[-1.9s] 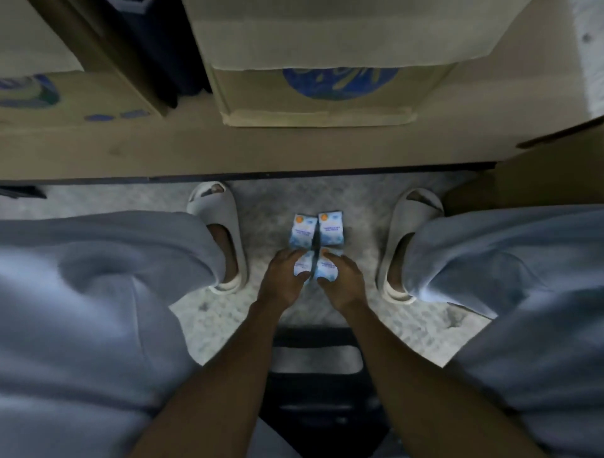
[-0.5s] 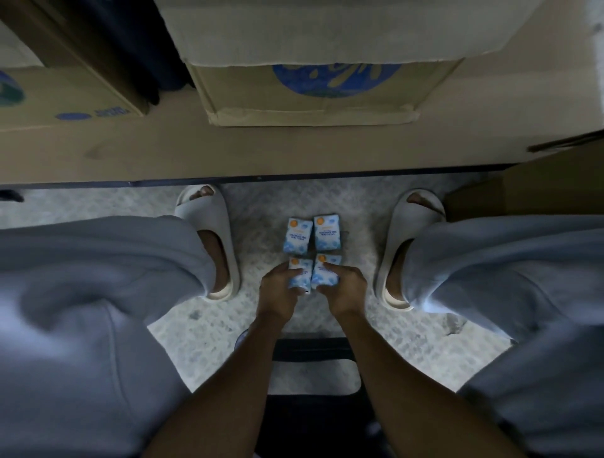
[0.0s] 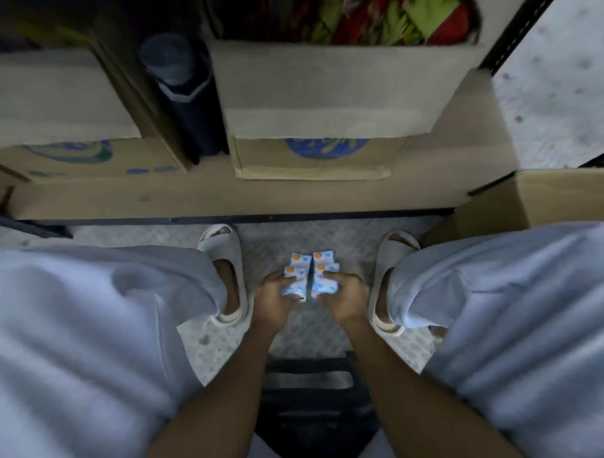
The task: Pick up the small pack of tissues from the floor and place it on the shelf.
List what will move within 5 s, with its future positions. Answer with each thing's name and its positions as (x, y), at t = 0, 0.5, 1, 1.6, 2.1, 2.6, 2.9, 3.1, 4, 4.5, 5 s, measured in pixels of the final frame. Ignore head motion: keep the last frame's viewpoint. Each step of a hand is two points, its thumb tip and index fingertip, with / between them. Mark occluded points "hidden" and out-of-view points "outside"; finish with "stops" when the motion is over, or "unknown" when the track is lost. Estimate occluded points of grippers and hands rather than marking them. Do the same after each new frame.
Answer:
small blue tissue pack: (295, 282) (267, 194) outside outside outside outside outside outside outside outside outside
small blue tissue pack: (325, 280) (320, 192) outside outside outside outside outside outside outside outside outside
left hand: (306, 294)/(302, 277) (280, 221)/(264, 190) outside outside outside outside outside outside outside outside outside
right hand: (318, 293)/(321, 279) (307, 224)/(318, 184) (173, 12)/outside outside outside outside outside outside outside outside outside

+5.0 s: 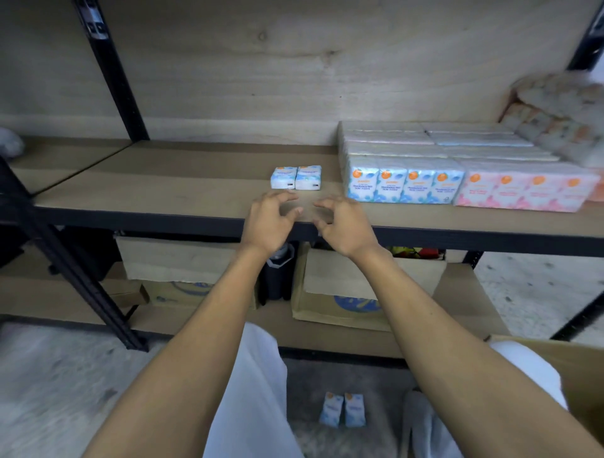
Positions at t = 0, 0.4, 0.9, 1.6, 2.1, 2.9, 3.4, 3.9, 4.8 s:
small blue tissue pack: (331, 409) (331, 409) (331, 409) (332, 411) (331, 415) (332, 417) (331, 403) (329, 341) (284, 201)
small blue tissue pack: (355, 410) (355, 410) (355, 410) (353, 412) (352, 417) (352, 420) (353, 403) (354, 343) (314, 201)
left hand: (300, 209)/(297, 195) (331, 294)/(327, 273) (334, 380)/(330, 362) (333, 426)/(329, 401) (334, 426)/(332, 401) (335, 427)/(333, 405) (333, 415)/(334, 395) (334, 362)/(334, 337) (288, 216)/(282, 192)
right hand: (315, 221)/(315, 203) (341, 298)/(337, 273) (356, 388)/(353, 368) (353, 423)/(351, 405) (352, 421)/(351, 399) (343, 422)/(349, 409) (347, 408)/(351, 397) (352, 363)/(355, 341) (305, 216)/(313, 193)

